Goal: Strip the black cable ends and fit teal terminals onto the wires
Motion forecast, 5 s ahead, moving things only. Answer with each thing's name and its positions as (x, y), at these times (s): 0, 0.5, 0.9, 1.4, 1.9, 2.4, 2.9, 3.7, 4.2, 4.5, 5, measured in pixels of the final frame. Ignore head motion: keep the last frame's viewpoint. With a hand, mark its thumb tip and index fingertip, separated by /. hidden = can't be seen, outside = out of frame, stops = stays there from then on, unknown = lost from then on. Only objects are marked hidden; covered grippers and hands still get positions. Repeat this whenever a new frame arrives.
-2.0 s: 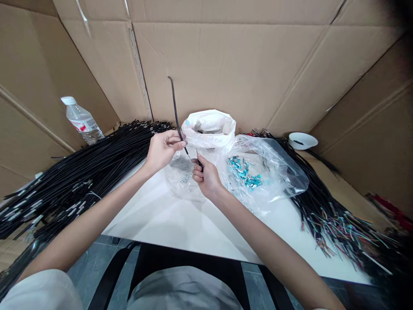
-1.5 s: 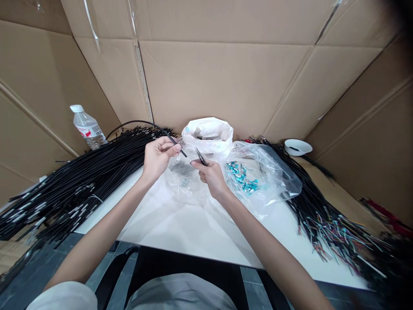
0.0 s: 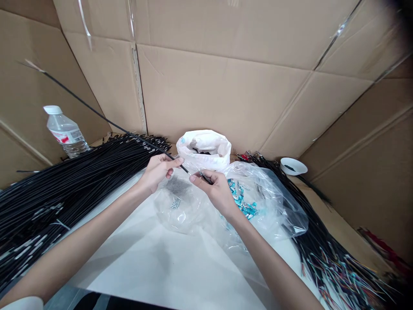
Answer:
black cable: (132, 135) (155, 141) (159, 137) (158, 142) (159, 143) (157, 142) (161, 141) (157, 139) stops
black thread snips: (206, 177) (210, 163) (218, 161) (225, 164) (215, 173) (215, 173) (225, 171) (225, 177) (219, 176) stops
left hand: (190, 160)/(176, 165) (193, 154)/(176, 163) (191, 150)/(186, 152) (193, 151)/(182, 154) (195, 153)/(185, 155) (198, 160)/(187, 162) (198, 164)/(187, 165) (194, 152)/(182, 159) (196, 155)/(185, 162) (195, 153)/(182, 159) (194, 151)/(182, 159)
right hand: (191, 176)/(195, 184) (201, 167)/(202, 177) (205, 165)/(205, 173) (206, 165)/(209, 175) (204, 171)/(203, 176) (202, 173)/(207, 182) (209, 170)/(215, 178) (222, 181)/(229, 190) (212, 179)/(220, 186) (219, 178)/(223, 186) (217, 178)/(222, 186)

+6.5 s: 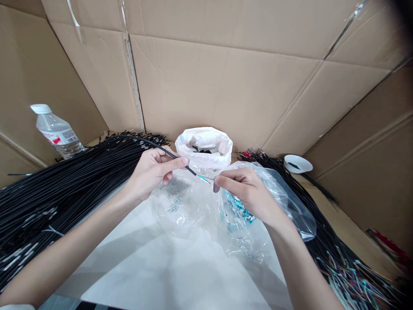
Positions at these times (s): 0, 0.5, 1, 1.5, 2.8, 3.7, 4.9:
black cable: (152, 143) (158, 144) (157, 146) (155, 152) (147, 173) (149, 173) (136, 180)
black thread snips: (219, 183) (216, 191) (210, 199) (207, 210) (212, 267) stops
left hand: (192, 162)/(179, 166) (195, 177)/(183, 173) (188, 182)/(178, 178) (180, 186)/(170, 178) (190, 214)/(178, 205) (182, 206)/(178, 200) (167, 219)/(164, 207)
right hand: (213, 178)/(218, 196) (213, 187)/(219, 205) (207, 194)/(222, 204) (203, 203)/(204, 226) (197, 226)/(195, 236) (186, 232)/(192, 241) (171, 248)/(169, 252)

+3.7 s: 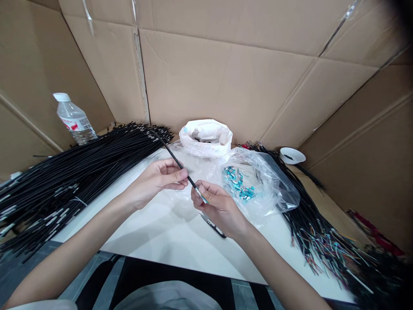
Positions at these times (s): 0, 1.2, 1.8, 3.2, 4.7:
black cable: (166, 146) (157, 149) (148, 152) (152, 149) (125, 176)
left hand: (192, 171)/(187, 171) (181, 177)/(177, 173) (180, 183)/(172, 181) (184, 165)/(176, 165) (180, 175)/(170, 177)
right hand: (196, 186)/(199, 198) (185, 196)/(183, 202) (188, 202)/(190, 207) (238, 172)/(245, 178) (193, 173)/(190, 179)

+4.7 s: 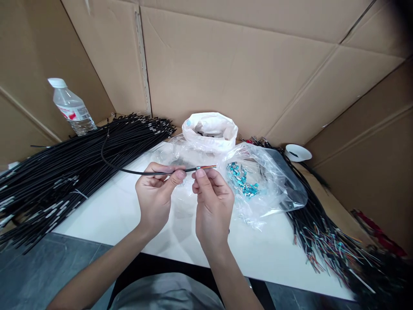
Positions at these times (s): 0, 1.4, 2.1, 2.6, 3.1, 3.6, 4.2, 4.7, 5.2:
black cable: (126, 171) (128, 177) (128, 174) (128, 165) (134, 164) (135, 166) (129, 162) (126, 163) (125, 177)
black thread snips: (215, 221) (215, 221) (215, 221) (215, 221) (215, 221) (215, 221) (216, 220) (221, 212) (206, 197)
left hand: (185, 171)/(174, 172) (176, 171)/(180, 173) (182, 167)/(177, 172) (186, 174)/(169, 177) (194, 186)/(176, 184) (200, 177)/(187, 182) (187, 164)/(168, 169) (185, 165)/(168, 172) (187, 176)/(170, 179)
right hand: (199, 169)/(195, 175) (192, 173)/(190, 174) (198, 168)/(201, 176) (217, 175)/(217, 175) (204, 187)/(202, 193) (211, 183)/(208, 194) (214, 225)/(217, 218) (221, 215)/(222, 219) (209, 190)/(199, 205)

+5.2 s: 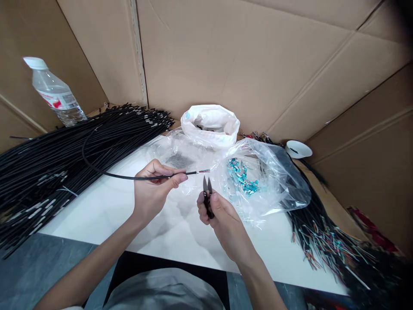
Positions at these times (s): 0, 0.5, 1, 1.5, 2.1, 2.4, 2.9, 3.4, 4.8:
black cable: (116, 176) (119, 176) (121, 177) (121, 178) (112, 186) (109, 191) (98, 210) (96, 209) (128, 153)
black thread snips: (208, 197) (205, 189) (206, 189) (205, 186) (205, 185) (205, 185) (207, 185) (213, 187) (211, 221)
left hand: (187, 174)/(168, 177) (188, 173)/(170, 176) (189, 173)/(168, 177) (188, 173)/(168, 177) (187, 178)/(171, 182) (188, 179)/(175, 184) (187, 183)/(178, 191) (187, 183)/(177, 188) (193, 175)/(174, 171)
right hand: (211, 190)/(199, 205) (207, 186)/(198, 198) (208, 187)/(199, 197) (206, 186)/(198, 197) (204, 183)/(198, 197) (203, 182)/(199, 197) (203, 179)/(208, 193) (207, 182)/(217, 194) (208, 217)/(212, 207)

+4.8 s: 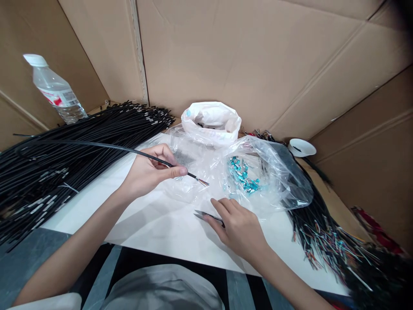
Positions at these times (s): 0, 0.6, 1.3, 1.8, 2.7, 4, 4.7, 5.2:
black cable: (126, 150) (126, 154) (131, 147) (137, 147) (137, 142) (144, 143) stops
left hand: (191, 172)/(172, 168) (193, 175)/(173, 171) (190, 178)/(167, 168) (197, 170)/(169, 161) (202, 165)/(173, 156) (202, 170)/(178, 159) (200, 166)/(178, 158) (198, 162)/(177, 157)
right hand: (207, 214)/(211, 204) (204, 183)/(200, 187) (200, 192)/(203, 198) (200, 186)/(204, 198) (259, 164)/(257, 163) (221, 183)/(217, 195) (225, 188)/(217, 195) (216, 191)/(223, 187)

